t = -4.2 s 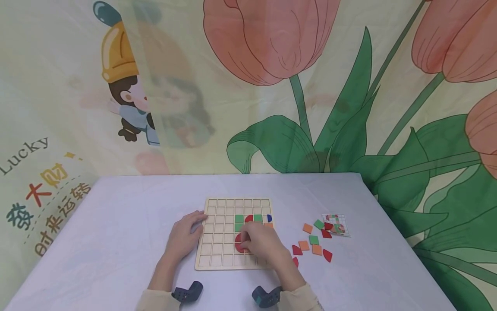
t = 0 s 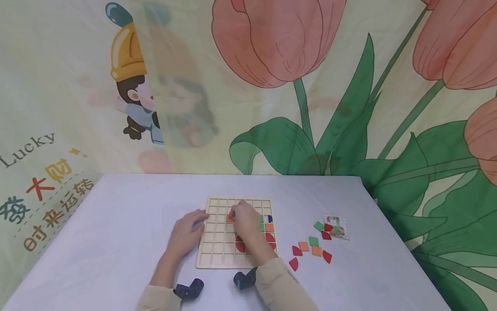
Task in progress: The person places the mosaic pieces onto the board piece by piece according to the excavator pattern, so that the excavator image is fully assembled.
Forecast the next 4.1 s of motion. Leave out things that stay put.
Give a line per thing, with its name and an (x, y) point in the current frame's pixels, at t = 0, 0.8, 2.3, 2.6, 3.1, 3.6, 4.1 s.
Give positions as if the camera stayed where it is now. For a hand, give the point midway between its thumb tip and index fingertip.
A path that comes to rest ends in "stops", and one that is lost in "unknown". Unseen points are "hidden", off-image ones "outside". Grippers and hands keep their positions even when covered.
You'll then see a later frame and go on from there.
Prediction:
red quarter-circle tile: (294, 263) (293, 261) (245, 214) (240, 210) stops
right hand: (231, 221) (284, 267) (243, 213) (239, 207) stops

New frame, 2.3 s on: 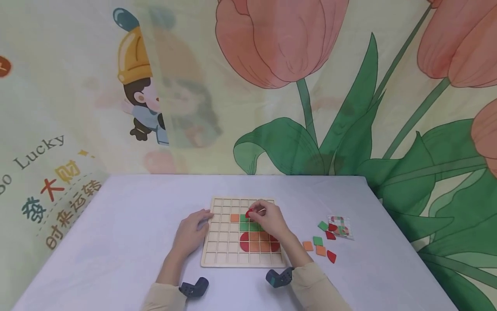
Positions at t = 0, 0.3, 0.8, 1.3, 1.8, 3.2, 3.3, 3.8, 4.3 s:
orange square tile: (308, 246) (308, 246) (308, 246) (308, 246) (308, 246) (305, 239) (303, 237) (297, 230) (291, 212)
right hand: (247, 213) (244, 207) (245, 208) (245, 209) (245, 210) (305, 241) (304, 239) (297, 232) (292, 212)

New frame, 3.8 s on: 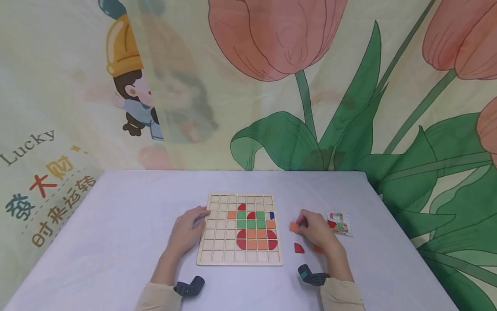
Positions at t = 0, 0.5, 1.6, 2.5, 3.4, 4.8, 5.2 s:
orange square tile: (294, 227) (289, 209) (250, 207) stops
red quarter-circle tile: (332, 224) (332, 224) (332, 224) (332, 224) (332, 224) (332, 218) (299, 208)
right hand: (295, 229) (290, 210) (251, 206) (265, 206) (333, 235) (329, 218) (297, 206)

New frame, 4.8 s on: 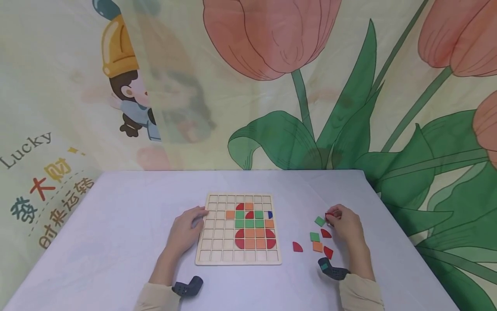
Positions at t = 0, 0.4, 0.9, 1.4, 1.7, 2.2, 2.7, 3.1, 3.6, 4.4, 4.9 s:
red quarter-circle tile: (330, 217) (297, 207) (263, 202) (258, 205) stops
orange square tile: (318, 246) (318, 246) (318, 246) (318, 246) (318, 246) (318, 246) (318, 246) (318, 246) (318, 246) (310, 240) (310, 239)
right hand: (327, 217) (295, 205) (261, 201) (255, 205) (256, 207) (256, 208) (283, 214) (314, 241) (314, 243) (311, 232) (309, 231)

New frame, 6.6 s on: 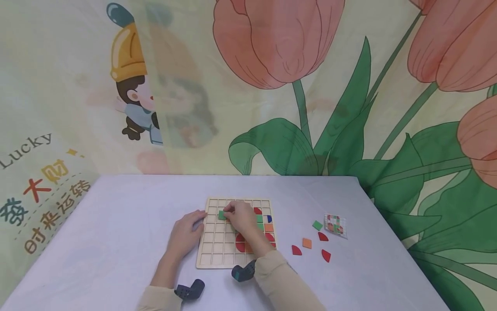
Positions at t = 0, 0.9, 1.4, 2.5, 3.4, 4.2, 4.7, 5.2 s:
red quarter-circle tile: (297, 251) (297, 251) (297, 251) (285, 230) (274, 216) (223, 218) (211, 219) (211, 219)
right hand: (222, 214) (224, 214) (273, 234) (281, 235) (268, 219) (220, 216) (211, 217) (211, 219)

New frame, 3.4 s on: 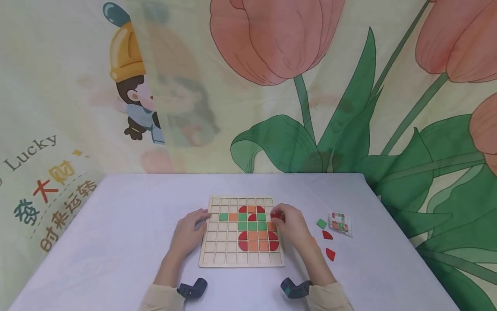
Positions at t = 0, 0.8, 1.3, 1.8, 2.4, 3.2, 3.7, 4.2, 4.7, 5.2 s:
red quarter-circle tile: (276, 215) (226, 217) (214, 217) stops
green square tile: (322, 224) (322, 224) (322, 224) (322, 224) (322, 224) (322, 224) (320, 223) (270, 215) (217, 225) (212, 226)
right hand: (271, 218) (223, 215) (214, 216) (214, 218) (242, 216) (321, 225) (320, 224) (269, 215) (215, 222) (211, 224)

